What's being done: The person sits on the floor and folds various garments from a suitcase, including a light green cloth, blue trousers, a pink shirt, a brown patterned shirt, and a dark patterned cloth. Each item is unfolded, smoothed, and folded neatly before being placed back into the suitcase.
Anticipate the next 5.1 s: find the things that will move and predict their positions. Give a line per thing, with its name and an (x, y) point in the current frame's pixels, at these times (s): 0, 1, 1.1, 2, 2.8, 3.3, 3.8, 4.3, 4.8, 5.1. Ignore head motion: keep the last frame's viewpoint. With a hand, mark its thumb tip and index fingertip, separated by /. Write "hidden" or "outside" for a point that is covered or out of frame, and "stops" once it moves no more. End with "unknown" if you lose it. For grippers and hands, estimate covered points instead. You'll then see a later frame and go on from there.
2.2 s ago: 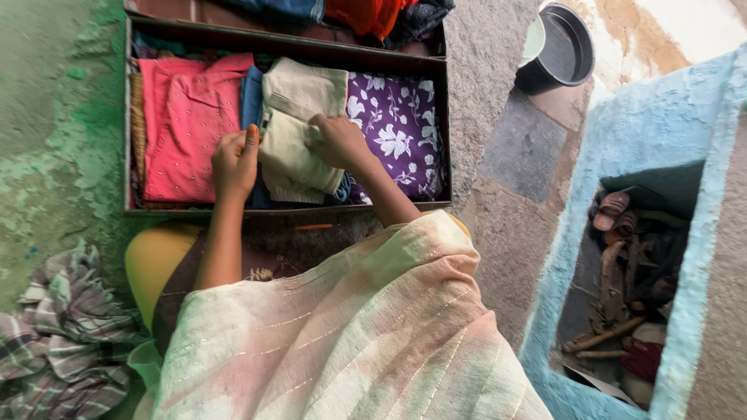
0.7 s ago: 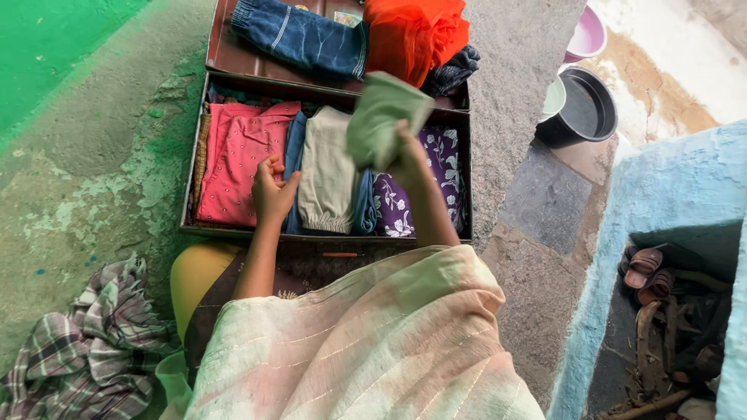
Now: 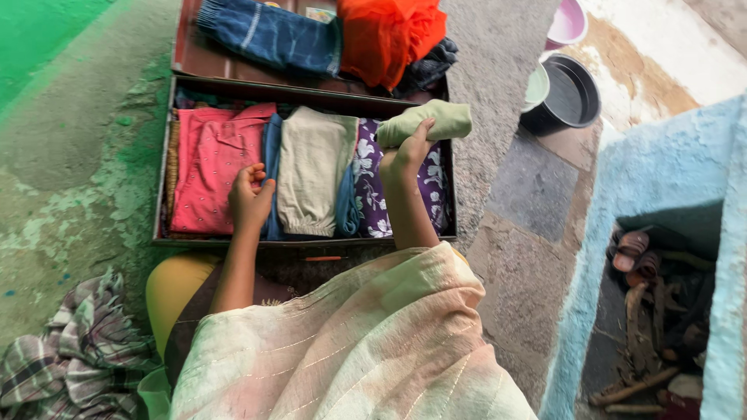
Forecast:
light green cloth: (425, 124) (362, 80) stops
beige shorts with red stripe: (313, 171) (313, 171) (313, 171) (305, 140) (307, 144) (308, 144) (306, 148) (297, 116) (352, 137) (408, 123)
left hand: (271, 181)/(259, 165) (314, 209)/(307, 189) (311, 213)/(305, 193) (306, 202)/(304, 191) (309, 203)/(302, 189) (304, 186)/(295, 179) (273, 160)/(269, 170) (206, 114)/(200, 97) (203, 94)/(198, 56) (305, 115)/(312, 82)
right hand: (436, 118)/(431, 110) (337, 148)/(341, 114) (340, 150)/(345, 116) (336, 167)/(337, 157) (331, 181)/(332, 172) (336, 182)/(332, 175) (309, 188)/(322, 185) (326, 139)/(318, 116) (343, 167)/(330, 128) (323, 180)/(303, 147)

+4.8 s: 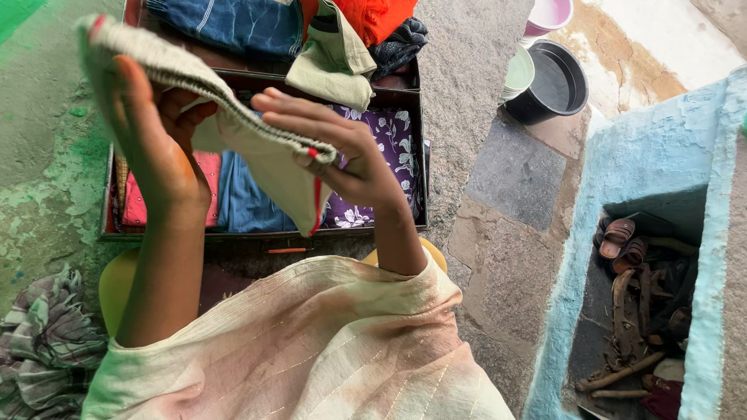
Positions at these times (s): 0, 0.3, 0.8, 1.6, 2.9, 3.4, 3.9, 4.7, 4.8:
beige shorts with red stripe: (239, 128) (272, 105) (265, 146) (298, 131) (342, 155) (329, 152) (306, 35) (215, 29) (215, 29)
left hand: (128, 84)/(131, 45) (252, 107)/(260, 72) (302, 168)/(279, 126) (206, 121)/(202, 99) (276, 151)/(269, 144) (233, 154)/(232, 147) (208, 158)/(197, 152) (212, 163)/(203, 156) (213, 166)/(204, 156)
right hand: (291, 161)/(269, 120) (278, 175)/(252, 140) (293, 148)/(297, 135) (396, 105)/(395, 87) (309, 156)/(318, 133) (280, 153)/(284, 107) (312, 3)/outside (240, 164)/(245, 132) (269, 166)/(276, 138)

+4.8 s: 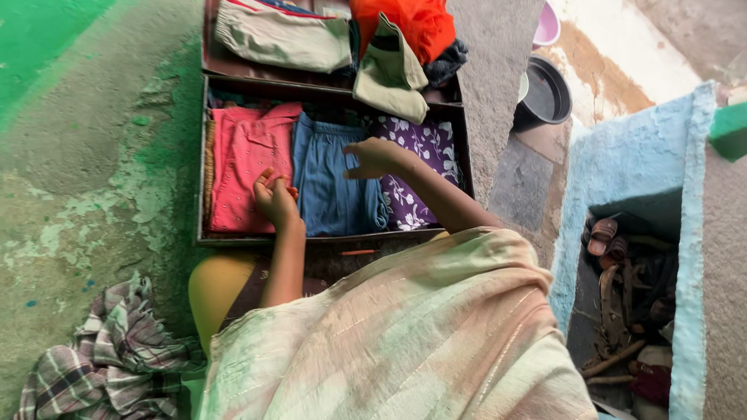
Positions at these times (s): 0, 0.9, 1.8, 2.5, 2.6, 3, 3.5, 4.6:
blue trousers: (333, 184) (337, 173) (360, 191) (328, 164) (337, 169) (346, 179) (335, 174) (346, 174)
left hand: (282, 178)/(272, 169) (321, 163)/(316, 158) (408, 204)/(423, 181) (235, 137)/(218, 119) (237, 137)/(217, 120) (324, 173)/(313, 144) (407, 181)/(407, 167) (428, 185)/(422, 182)
right hand: (345, 178)/(345, 151) (355, 203)/(346, 185) (371, 206)/(340, 169) (490, 157)/(473, 129) (471, 154)/(461, 131) (443, 136)/(443, 121) (434, 138)/(433, 134) (437, 152)/(430, 146)

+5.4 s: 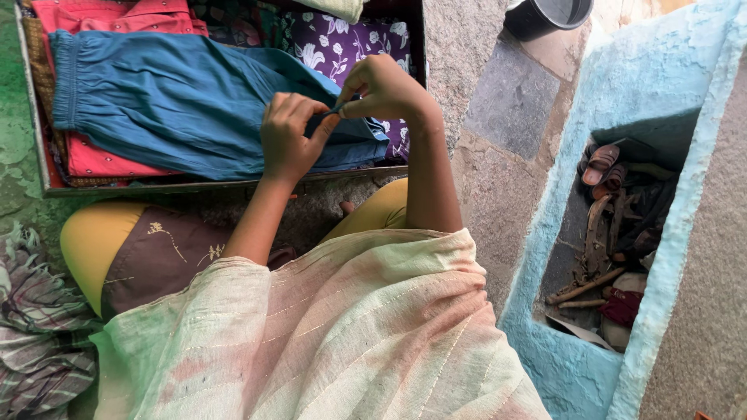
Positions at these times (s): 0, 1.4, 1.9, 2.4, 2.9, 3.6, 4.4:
blue trousers: (210, 105) (252, 113) (261, 136) (244, 52) outside (201, 6) (205, 17)
left hand: (340, 116)/(323, 113) (131, 115)/(118, 96) (175, 119)/(149, 96) outside outside (133, 122)/(135, 120) (164, 132)/(117, 105)
right hand: (348, 113)/(342, 99) (208, 132)/(171, 79) (185, 76)/(172, 51) outside outside (291, 141)/(269, 128) (281, 146)/(273, 130)

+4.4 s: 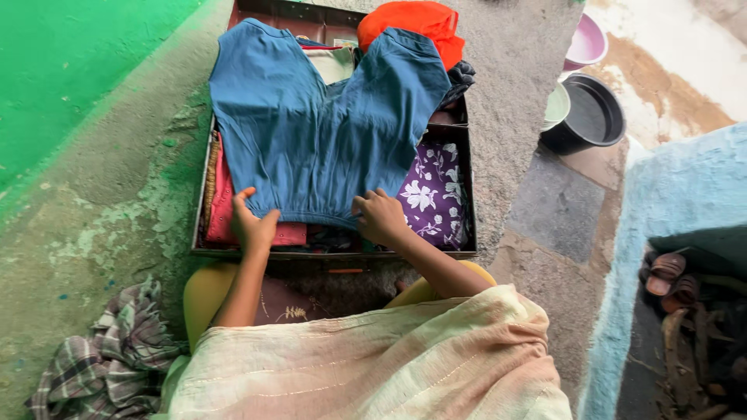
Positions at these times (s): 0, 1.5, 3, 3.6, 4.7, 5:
blue trousers: (321, 134) (370, 143) (320, 170) (309, 162) (300, 170) (300, 169)
left hand: (276, 210)/(250, 190) (328, 190)/(351, 180) (221, 200)/(231, 200) (176, 196)/(173, 188) (177, 198)/(173, 191) (180, 200)/(175, 190)
right hand: (360, 224)/(355, 211) (344, 212)/(346, 182) (414, 175)/(402, 175) (437, 169)/(430, 165) (416, 213)/(413, 199) (417, 208)/(416, 202)

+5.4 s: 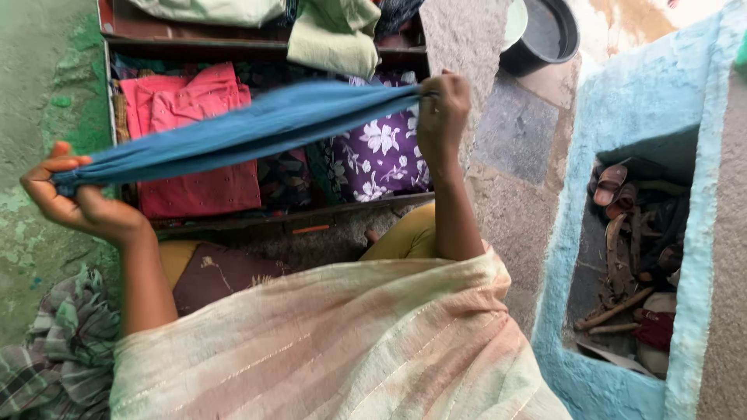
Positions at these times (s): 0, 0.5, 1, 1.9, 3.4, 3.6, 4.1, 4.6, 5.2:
blue trousers: (251, 128) (282, 149) (280, 150) (352, 141) (348, 138) (348, 109) (333, 64) (226, 34) (216, 3)
left hand: (77, 175)/(70, 169) (147, 153)/(88, 126) (181, 159)/(146, 147) (303, 121)/(312, 97) (340, 148)/(328, 108) (363, 111)/(365, 90) (320, 60)/(320, 66) (121, 51)/outside (215, 145)/(186, 113)
right hand: (434, 88)/(425, 89) (423, 57)/(432, 36) (325, 129)/(327, 88) (388, 85)/(375, 80) (367, 125)/(386, 103) (367, 115)/(376, 115) (393, 65)/(360, 58) (296, 32)/(310, 2) (231, 109)/(230, 83)

